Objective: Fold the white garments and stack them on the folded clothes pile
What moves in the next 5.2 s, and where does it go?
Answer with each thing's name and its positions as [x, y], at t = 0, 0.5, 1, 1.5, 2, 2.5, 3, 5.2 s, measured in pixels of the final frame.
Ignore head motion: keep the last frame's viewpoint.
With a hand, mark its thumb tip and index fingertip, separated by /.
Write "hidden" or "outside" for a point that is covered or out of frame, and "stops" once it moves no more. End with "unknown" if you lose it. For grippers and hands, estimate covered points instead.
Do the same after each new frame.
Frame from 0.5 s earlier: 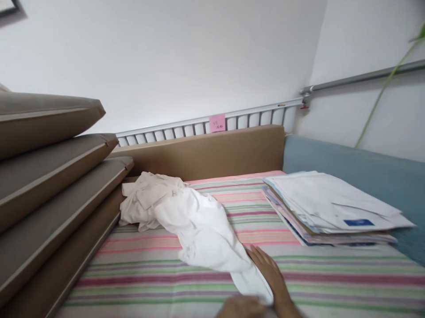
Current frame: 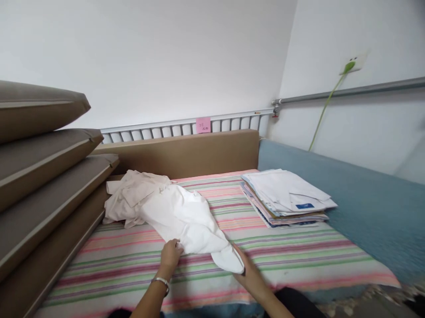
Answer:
white blouse with tie strings: [189, 223] [184, 249] [179, 247] [174, 243] [170, 246] [192, 251] [193, 251] [194, 243]
left hand: [181, 251]/[179, 241] [186, 317]/[185, 311] [165, 283]/[158, 262] [164, 267]/[166, 259] [151, 262]/[156, 256] [204, 279]/[202, 268] [179, 264]/[176, 259] [104, 178]/[98, 173]
right hand: [237, 270]/[231, 245] [240, 271]/[234, 266] [230, 252]/[228, 242] [212, 260]/[208, 245] [197, 241]/[191, 239] unknown

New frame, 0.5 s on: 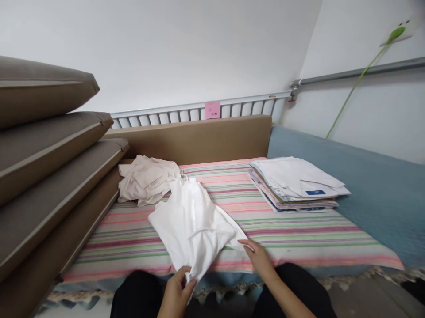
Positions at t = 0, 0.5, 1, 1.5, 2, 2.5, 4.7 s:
white blouse with tie strings: [193, 225] [189, 223] [184, 219] [180, 222] [200, 227] [200, 228] [204, 218]
left hand: [196, 277]/[195, 273] [178, 249]/[171, 233] [176, 238]/[177, 231] [165, 232]/[169, 228] [212, 249]/[210, 241] [189, 237]/[186, 232] [119, 156]/[113, 152]
right hand: [244, 245]/[239, 241] [238, 227]/[236, 219] [220, 234]/[215, 222] [205, 218]/[200, 216] unknown

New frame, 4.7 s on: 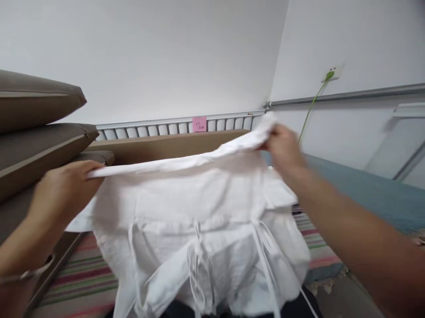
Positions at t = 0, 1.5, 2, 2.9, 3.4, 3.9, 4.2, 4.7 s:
white blouse with tie strings: [196, 231] [196, 250] [192, 244] [197, 247] [194, 247] [190, 249] [191, 252] [195, 247]
left hand: [109, 169]/[101, 166] [143, 304]/[145, 299] unknown
right hand: [253, 130]/[247, 133] [239, 246]/[229, 237] unknown

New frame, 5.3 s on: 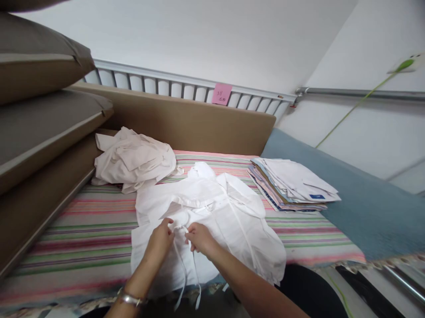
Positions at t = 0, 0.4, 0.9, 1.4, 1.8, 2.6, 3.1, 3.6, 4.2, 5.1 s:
left hand: [171, 235]/[174, 225] [171, 264]/[175, 265] [169, 275]/[171, 275] [176, 230]/[174, 233] [176, 213]/[171, 213] [167, 232]/[162, 222] [180, 226]/[178, 231] [178, 221]/[176, 222] [177, 215]/[175, 218] [165, 219]/[165, 218]
right hand: [187, 235]/[187, 235] [188, 210]/[189, 210] [187, 205]/[187, 204] [186, 237]/[179, 237] [187, 236]/[180, 234] [193, 246]/[181, 233] [189, 229]/[189, 234] [194, 208]/[192, 213] [192, 224]/[188, 219] [192, 215]/[191, 216]

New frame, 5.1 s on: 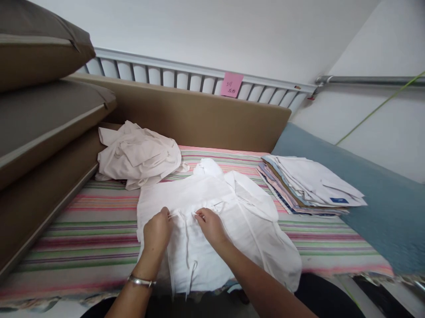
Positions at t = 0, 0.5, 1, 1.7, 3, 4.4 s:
left hand: [169, 218]/[169, 218] [173, 221]/[170, 219] [181, 233]/[185, 241] [180, 240]/[184, 249] [174, 222]/[178, 226] [170, 244]/[175, 243]
right hand: [197, 215]/[196, 216] [194, 213]/[191, 209] [188, 218]/[183, 222] [192, 212]/[192, 216] [186, 214]/[186, 217] [195, 240]/[191, 236]

